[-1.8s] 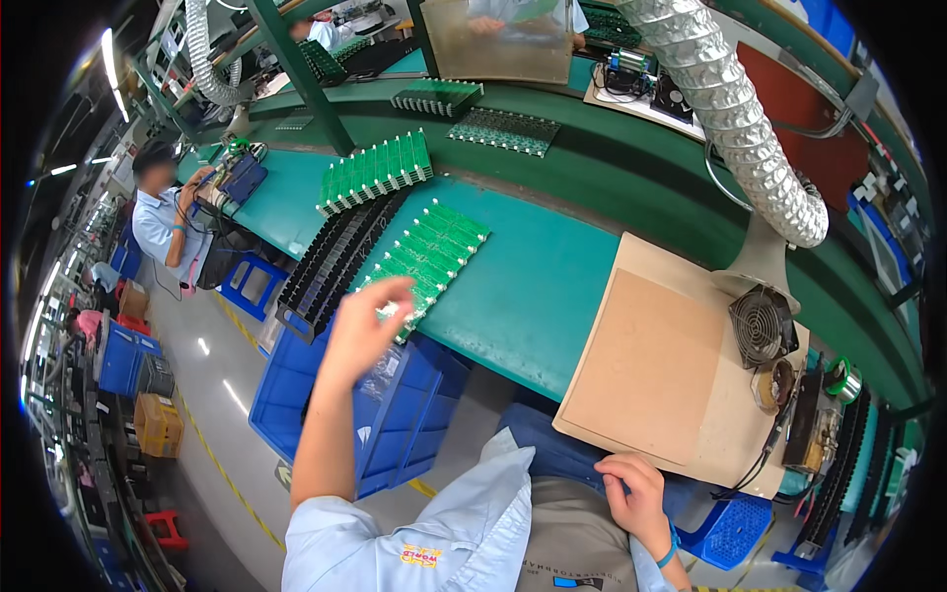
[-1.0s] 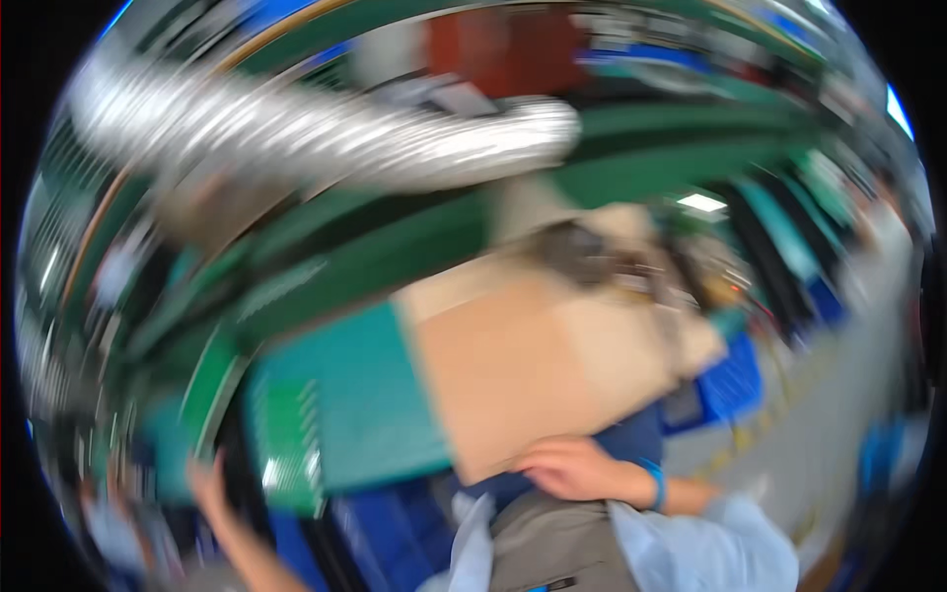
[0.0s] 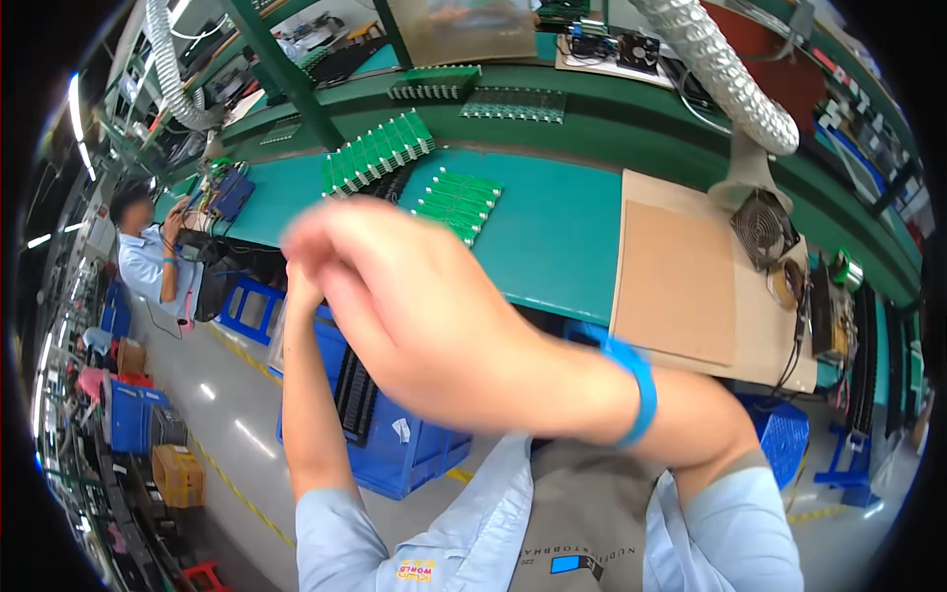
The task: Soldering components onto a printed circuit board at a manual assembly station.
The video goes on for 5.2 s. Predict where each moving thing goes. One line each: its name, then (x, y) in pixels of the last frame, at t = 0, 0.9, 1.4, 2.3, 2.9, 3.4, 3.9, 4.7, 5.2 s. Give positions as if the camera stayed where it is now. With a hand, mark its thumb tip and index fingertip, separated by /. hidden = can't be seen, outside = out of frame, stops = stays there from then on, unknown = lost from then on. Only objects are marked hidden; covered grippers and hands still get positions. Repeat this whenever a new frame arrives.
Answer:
left hand: (340, 250)/(309, 228) (315, 187)/(325, 195) (314, 184)/(326, 189) (319, 166)/(330, 172) (330, 161)/(341, 168) (321, 157)/(332, 167) (389, 111)/(388, 102) (557, 119)/(539, 121) (553, 144)/(542, 132)
right hand: (335, 273)/(309, 245) (435, 128)/(438, 136) (420, 138)/(420, 149) (421, 134)/(444, 129) (420, 144)/(442, 141) (434, 154)/(451, 146) (512, 148)/(519, 143) (573, 138)/(573, 130) (487, 172)/(467, 168)

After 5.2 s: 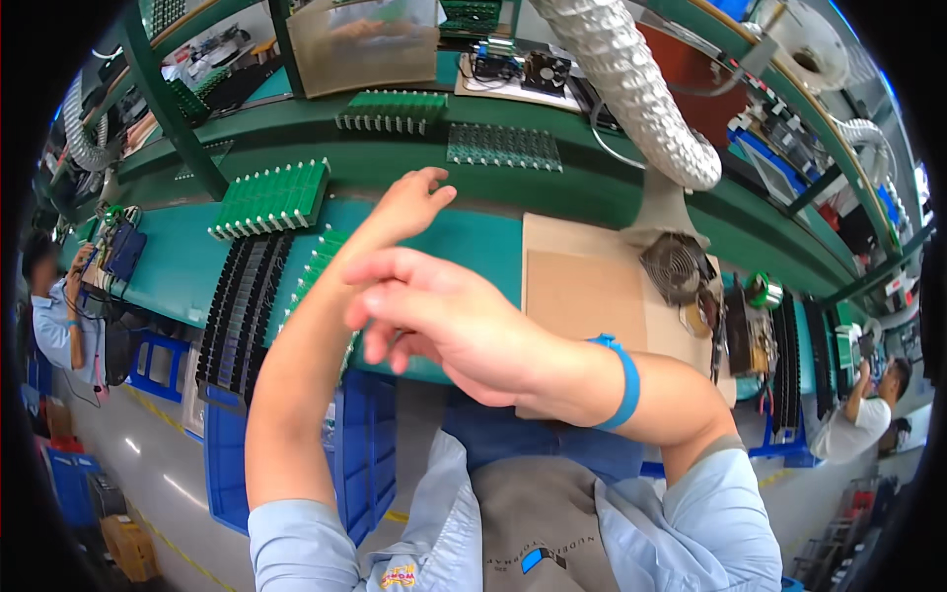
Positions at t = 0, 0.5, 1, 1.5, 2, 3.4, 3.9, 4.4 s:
stack of green circuit board panels: (392, 111) (392, 111) (392, 111) (392, 111) (424, 106) (420, 117) (400, 108) (350, 134)
left hand: (447, 188)/(436, 171) (506, 434)/(530, 412) (427, 347)/(436, 345) (437, 218)/(436, 203) (386, 108)/(374, 112) (359, 119)/(368, 114) (327, 111)/(334, 106) (263, 151)/(275, 143)
right hand: (369, 285)/(346, 267) (209, 436)/(189, 385) (310, 5)/(301, 59) (444, 93)/(449, 101) (448, 108)/(455, 112) (464, 124)/(469, 121) (456, 111)/(463, 107) (416, 137)/(424, 132)

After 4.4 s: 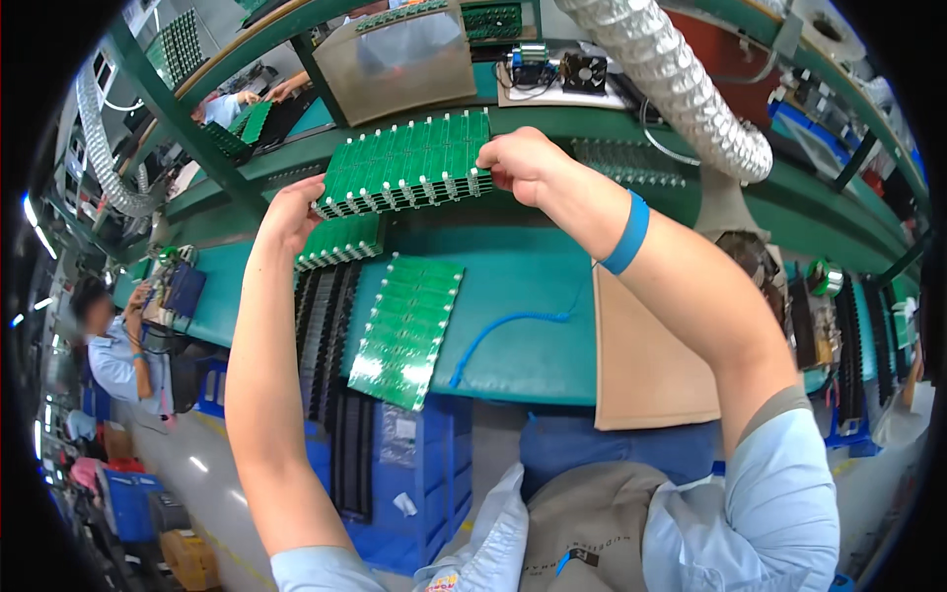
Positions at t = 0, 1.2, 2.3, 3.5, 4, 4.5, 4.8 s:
stack of green circuit board panels: (407, 163) (309, 305) (314, 309) (310, 315) stops
left hand: (321, 187)/(332, 177) (251, 330)/(256, 315) (258, 324)/(265, 315) (264, 285)/(266, 276) (261, 281)/(260, 277) stops
right hand: (473, 160)/(480, 155) (348, 320)/(353, 297) (366, 337)/(375, 300) (635, 452)/(625, 428) (631, 446)/(620, 422) (623, 440)/(612, 416) (622, 441)/(611, 418)

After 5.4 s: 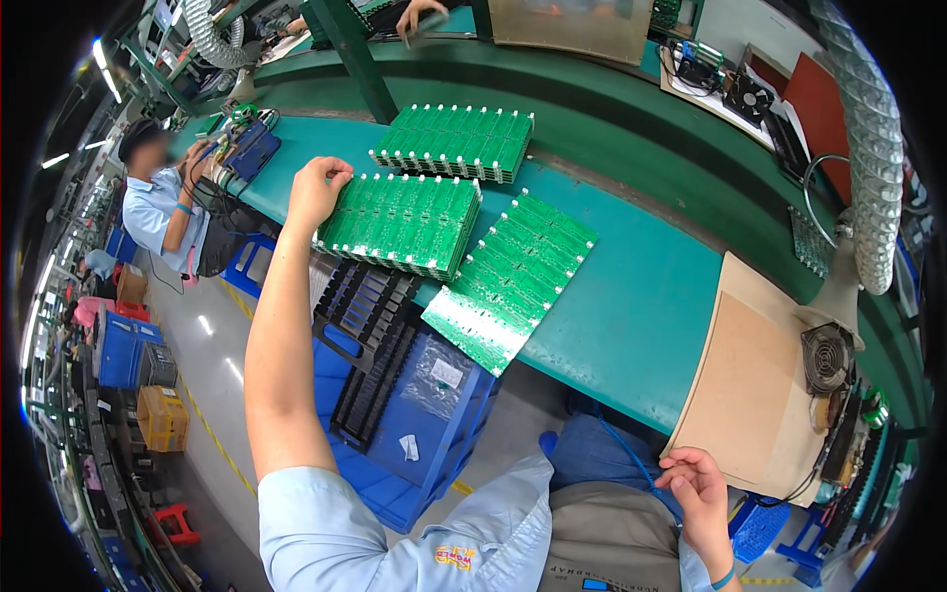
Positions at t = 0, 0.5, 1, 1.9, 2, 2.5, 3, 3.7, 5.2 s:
left hand: (348, 174)/(346, 168) (479, 188)/(476, 182) (604, 187)/(600, 181) (651, 280)/(658, 265) (653, 369)/(675, 347) (650, 448)/(684, 416) (659, 466)/(689, 437) (435, 350)/(422, 342) (444, 331)/(445, 351)
right hand: (673, 479)/(674, 454) (680, 488)/(679, 463) (696, 504)/(698, 479) (731, 504)/(741, 487) (735, 499)/(745, 484) (734, 496)/(742, 482) (736, 484)/(742, 472) (737, 465)/(742, 452) (734, 462)/(737, 451)

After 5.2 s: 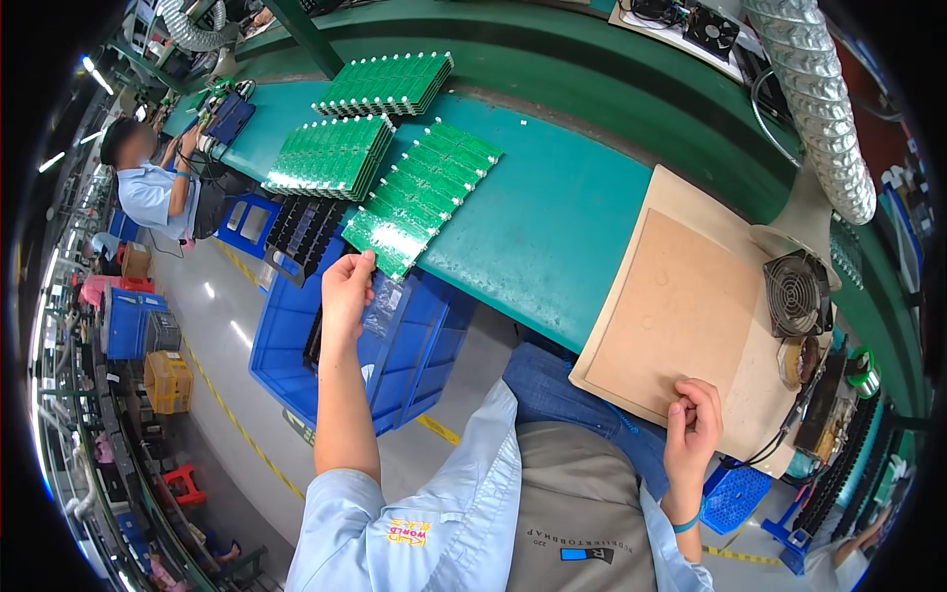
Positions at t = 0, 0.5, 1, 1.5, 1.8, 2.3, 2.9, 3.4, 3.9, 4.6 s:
single green circuit board panel: (423, 197) (423, 197) (423, 197) (423, 197) (423, 197) (427, 199) (425, 197) (475, 216) (661, 303) (707, 374)
left hand: (370, 251)/(372, 269) (372, 253)/(374, 268) (372, 253)/(374, 264) (367, 256)/(370, 265) (346, 262)/(345, 274) (361, 259)/(363, 269) (360, 260)/(360, 269) (370, 271)/(368, 284) (490, 262)/(477, 270) (610, 297)/(594, 298)

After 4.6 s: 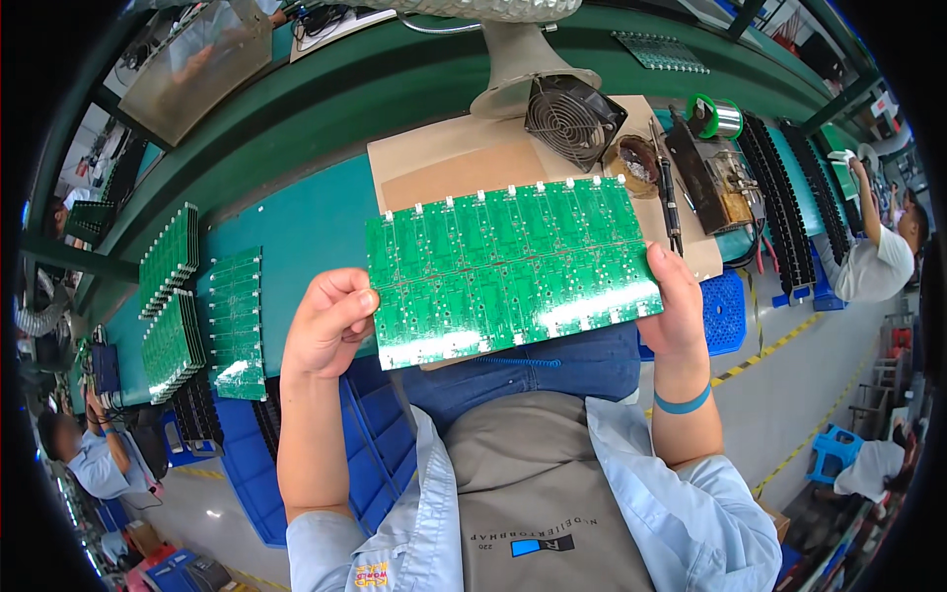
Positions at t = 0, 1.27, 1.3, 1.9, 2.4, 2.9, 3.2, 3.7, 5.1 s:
single green circuit board panel: (512, 269) (479, 280) (479, 280) (436, 264) (442, 227) (433, 240) (432, 240) (448, 237) (455, 234)
left hand: (371, 291)/(363, 302) (390, 295)/(441, 264) (392, 297)/(443, 266) (376, 280)/(419, 243) (414, 234)/(465, 186) (389, 238)/(438, 195) (389, 238)/(441, 195) (403, 240)/(458, 202) (401, 245)/(441, 205)
right hand: (658, 243)/(617, 241) (608, 237)/(573, 241) (604, 237)/(569, 243) (645, 217)/(621, 208) (433, 372)/(410, 345) (421, 370)/(397, 361) (426, 371)/(411, 367) (445, 368)/(417, 369) (444, 368)/(425, 350)

